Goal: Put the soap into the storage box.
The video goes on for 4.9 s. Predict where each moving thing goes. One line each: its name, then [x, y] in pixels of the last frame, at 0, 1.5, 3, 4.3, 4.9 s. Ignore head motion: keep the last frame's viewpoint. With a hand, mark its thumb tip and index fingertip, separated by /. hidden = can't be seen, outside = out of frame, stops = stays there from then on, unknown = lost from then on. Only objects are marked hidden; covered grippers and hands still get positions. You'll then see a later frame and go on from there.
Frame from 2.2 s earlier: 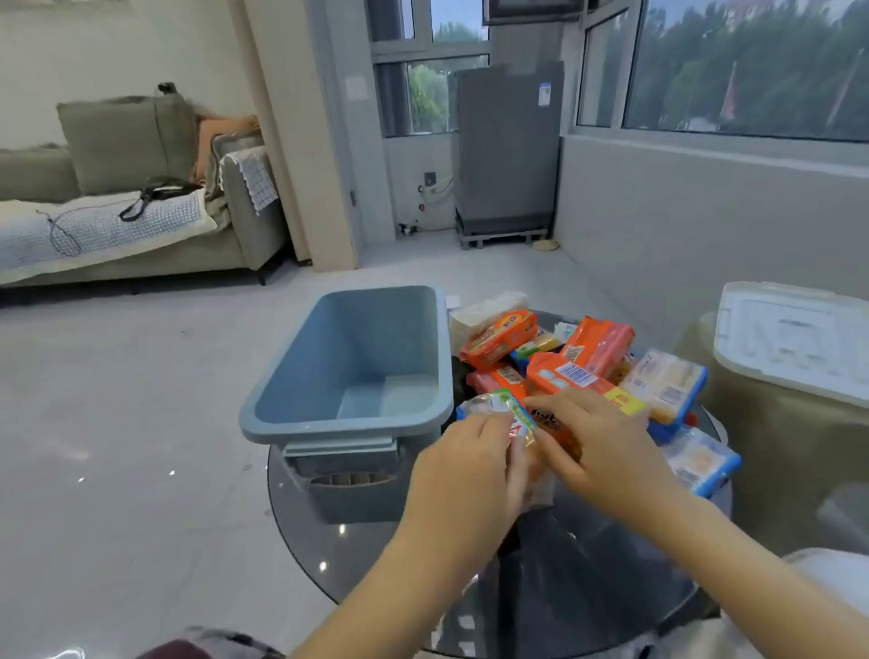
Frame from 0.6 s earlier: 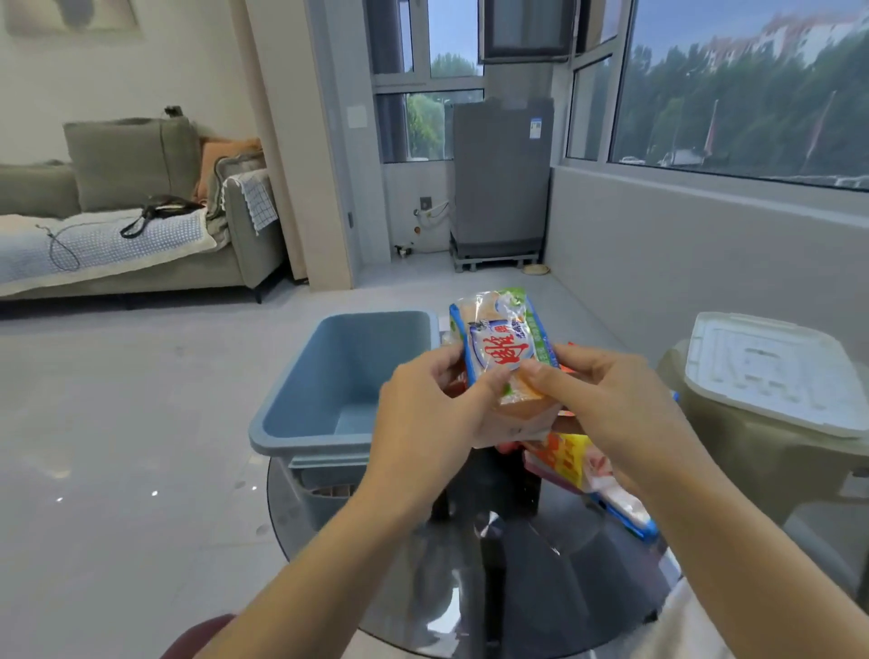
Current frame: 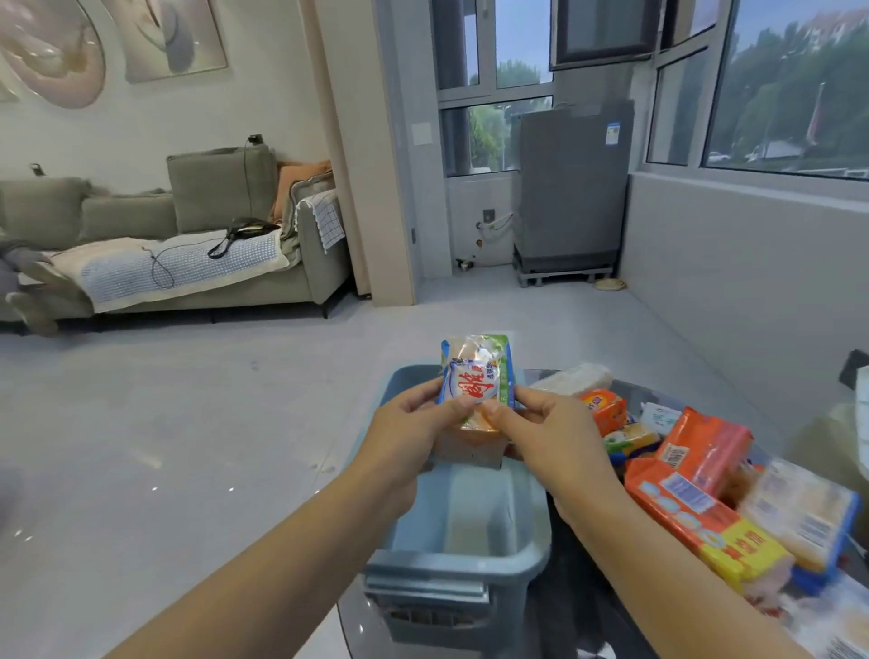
soap multipack with blue-green label: [477, 389] [494, 458] [493, 446] stops
orange and yellow Tide soap pack: [706, 526] [706, 526] [682, 528] [522, 433] [485, 492]
left hand: [477, 400]/[473, 379] [497, 457]/[495, 467] [702, 516]/[648, 484] [521, 404]/[498, 364] [481, 484]/[486, 474]
right hand: [482, 402]/[479, 380] [524, 424]/[539, 382] [714, 507]/[696, 501] [549, 417]/[535, 389] [534, 448]/[529, 406]

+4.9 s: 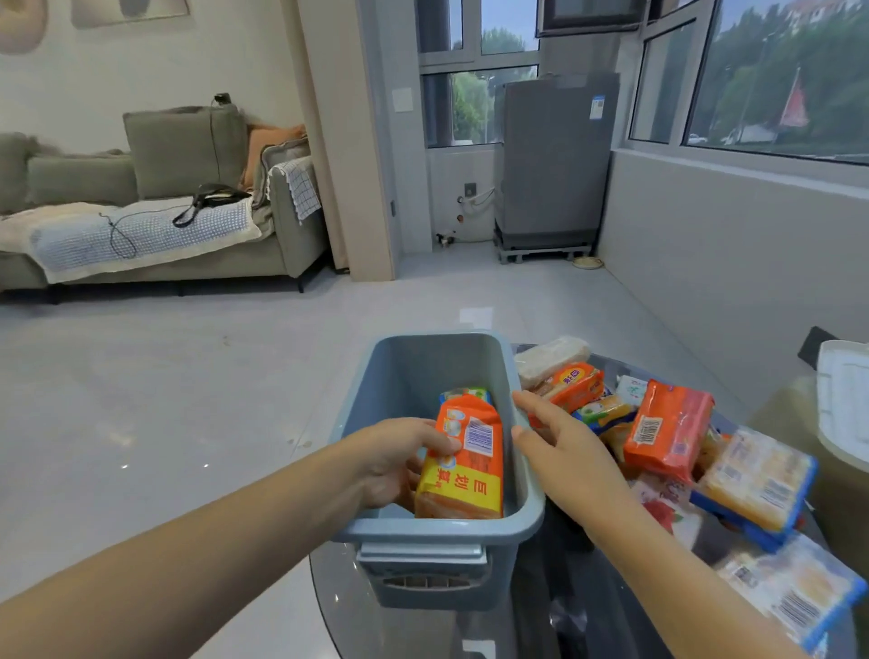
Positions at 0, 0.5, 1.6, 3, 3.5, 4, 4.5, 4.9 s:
orange and yellow Tide soap pack: [463, 462] [476, 482] stops
clear-wrapped white soap bars: [549, 359] [549, 359] [549, 359] [543, 365] [533, 369] [568, 319] [622, 334] [587, 354]
left hand: [459, 454]/[465, 445] [460, 496]/[472, 485] [485, 347]/[486, 336] [578, 357]/[560, 348] [576, 358]/[546, 347] [586, 308]/[554, 303] [617, 288]/[604, 306] [583, 330]/[558, 326]
right hand: [513, 418]/[509, 376] [516, 421]/[515, 376] [546, 390]/[535, 362] [633, 364]/[618, 348] [630, 368]/[613, 355] [630, 356]/[632, 332] [627, 335]/[606, 330] [584, 351]/[563, 346]

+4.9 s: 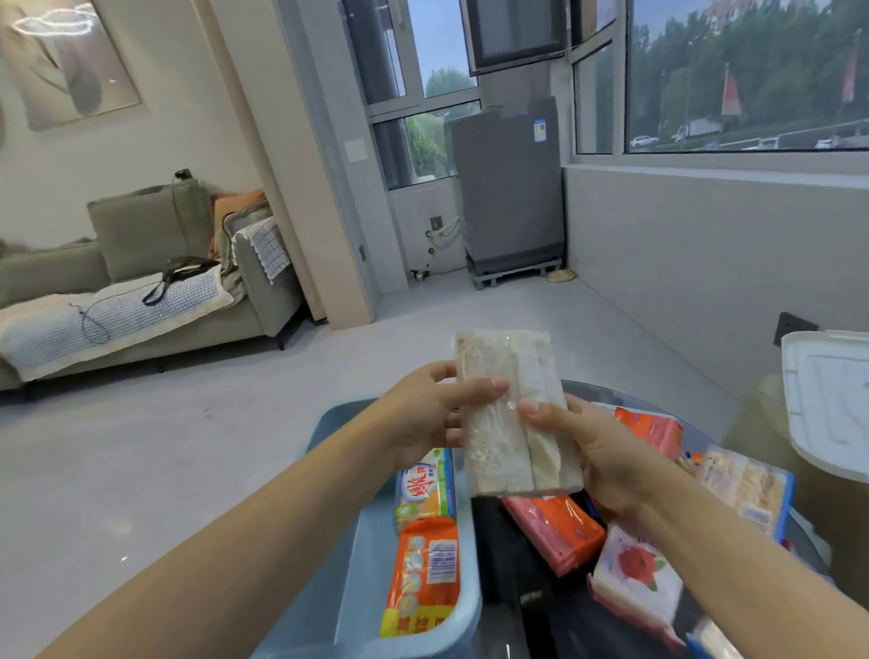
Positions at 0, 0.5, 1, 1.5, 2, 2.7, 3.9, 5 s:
clear-wrapped white soap bars: [516, 412] [449, 431] [413, 449] [392, 450] [334, 464] [366, 521] [365, 509] [365, 509]
orange and pink soap pack: [649, 431] [649, 431] [649, 431] [649, 431] [649, 431] [649, 431] [649, 431] [630, 468]
orange and pink soap pack: [554, 530] [554, 530] [554, 530] [554, 530] [554, 530] [554, 530] [554, 530] [583, 533]
left hand: [508, 386]/[495, 376] [450, 403]/[445, 390] [406, 438]/[426, 420] [383, 438]/[404, 428] [358, 427]/[336, 447] [395, 477]/[361, 465] [544, 401]/[536, 397] [567, 458]/[550, 444]
right hand: [512, 408]/[501, 398] [464, 429]/[441, 427] [431, 456]/[418, 430] [405, 466]/[402, 432] [389, 463]/[395, 412] [422, 484]/[400, 480] [591, 403]/[572, 384] [614, 446]/[650, 416]

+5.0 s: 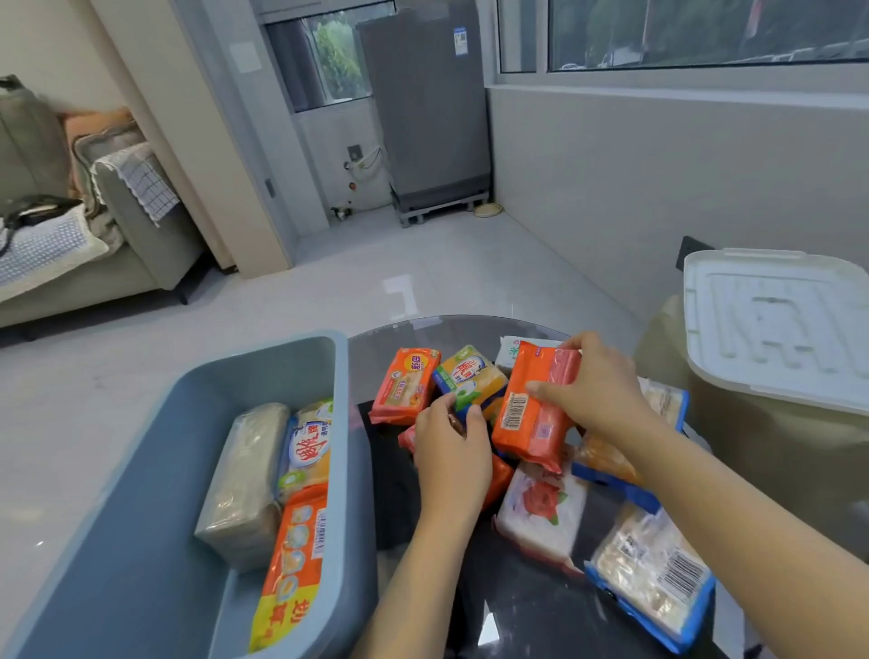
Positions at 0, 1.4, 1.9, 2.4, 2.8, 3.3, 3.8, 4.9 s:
orange and pink soap pack: [536, 404] [431, 494] [437, 500] [461, 457] [236, 510] [106, 583] [170, 591] [219, 604]
orange and pink soap pack: [492, 473] [469, 556] [466, 563] [505, 542] [299, 629] outside hidden hidden
left hand: [473, 400]/[457, 385] [425, 474]/[426, 456] [428, 470]/[419, 443] [451, 408]/[416, 367] [289, 403]/[300, 347] [165, 501]/[162, 423] [192, 563]/[220, 475] [234, 557]/[236, 507]
right hand: [522, 382]/[559, 347] [433, 440]/[443, 410] [449, 463]/[453, 478] [482, 411]/[469, 399] [345, 400]/[338, 379] [203, 505]/[219, 510] [230, 569]/[241, 570] [239, 567]/[281, 523]

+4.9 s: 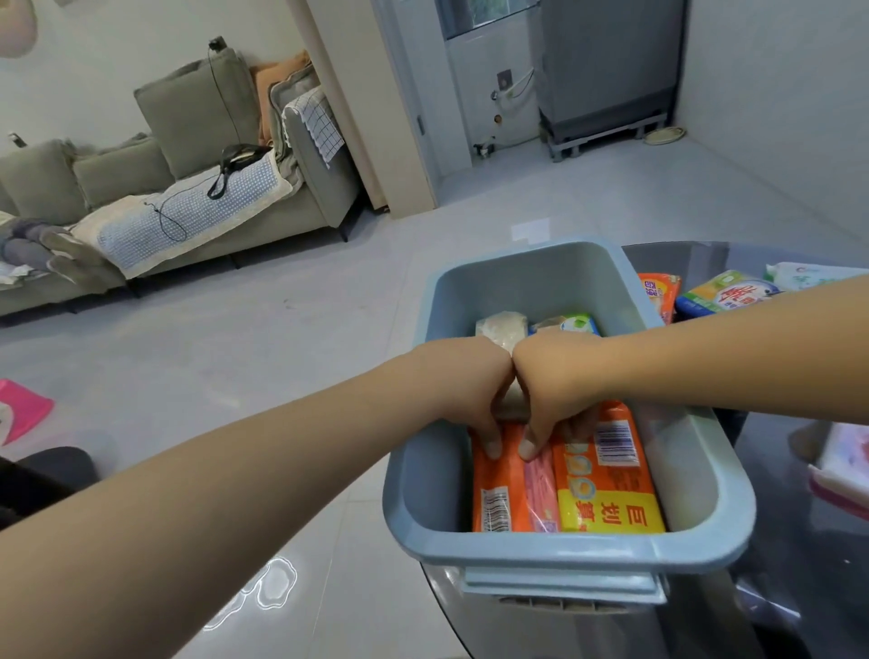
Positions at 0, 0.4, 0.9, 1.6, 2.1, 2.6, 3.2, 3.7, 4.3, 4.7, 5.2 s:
orange and pink soap pack: [515, 485] [516, 485] [516, 477] [518, 467] stops
white soap pack with rose picture: [845, 465] [845, 465] [845, 465] [845, 465] [845, 465] outside outside [861, 464] stops
left hand: [506, 449]/[496, 405] [509, 464]/[483, 407] [517, 459]/[498, 394] outside outside outside/[868, 430] outside outside outside outside outside
right hand: [517, 458]/[544, 427] [514, 457]/[576, 427] [526, 440]/[562, 407] outside outside outside outside outside outside outside outside

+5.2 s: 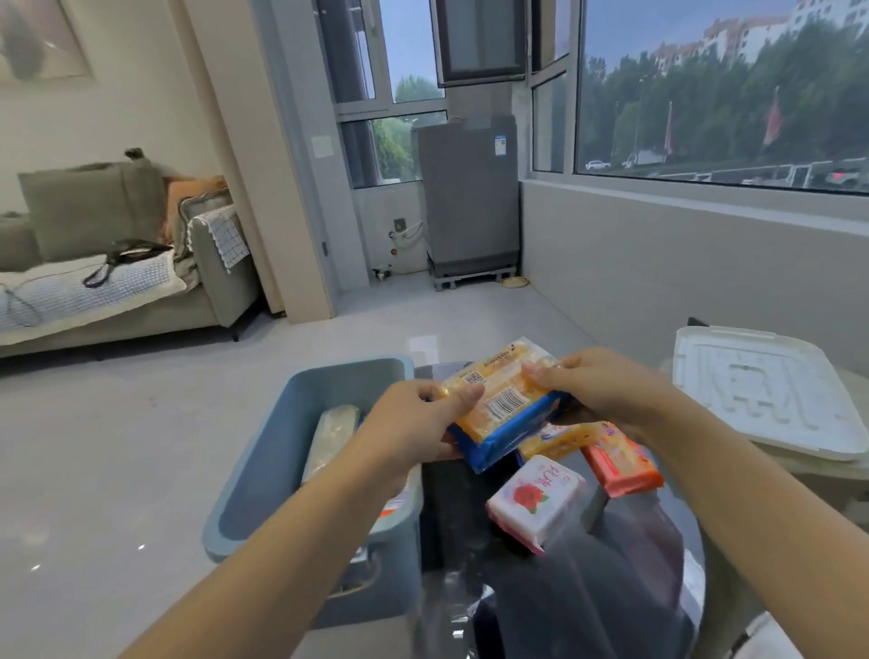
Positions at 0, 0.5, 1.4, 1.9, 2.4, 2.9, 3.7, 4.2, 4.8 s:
yellow soap pack with blue edge: [501, 393] [374, 369] [382, 402] [377, 403] [370, 404] stops
yellow soap pack with blue edge: [511, 432] [385, 412] [393, 445] [385, 449] [367, 455] stops
small yellow soap with blue-green wrapper: [499, 408] [499, 408] [499, 408] [499, 408] [499, 408] [499, 408] [499, 405] [532, 402] [511, 432]
long yellow soap with blue-green wrapper: [559, 439] [559, 439] [559, 439] [559, 439] [559, 439] [559, 439] [549, 427] [567, 423] [549, 412]
left hand: [482, 383]/[476, 405] [358, 369]/[367, 390] [381, 400]/[372, 412] [374, 385]/[365, 399] [443, 372]/[438, 359] [537, 462]/[519, 444] [495, 404]/[489, 416] [515, 411]/[514, 403] [519, 406]/[510, 409]
right hand: [521, 367]/[536, 397] [386, 344]/[404, 363] [377, 375]/[383, 365] [387, 374]/[385, 360] [486, 379]/[468, 372] [572, 451]/[561, 445] [569, 409]/[578, 398] [587, 379]/[582, 376] [571, 388]/[574, 377]

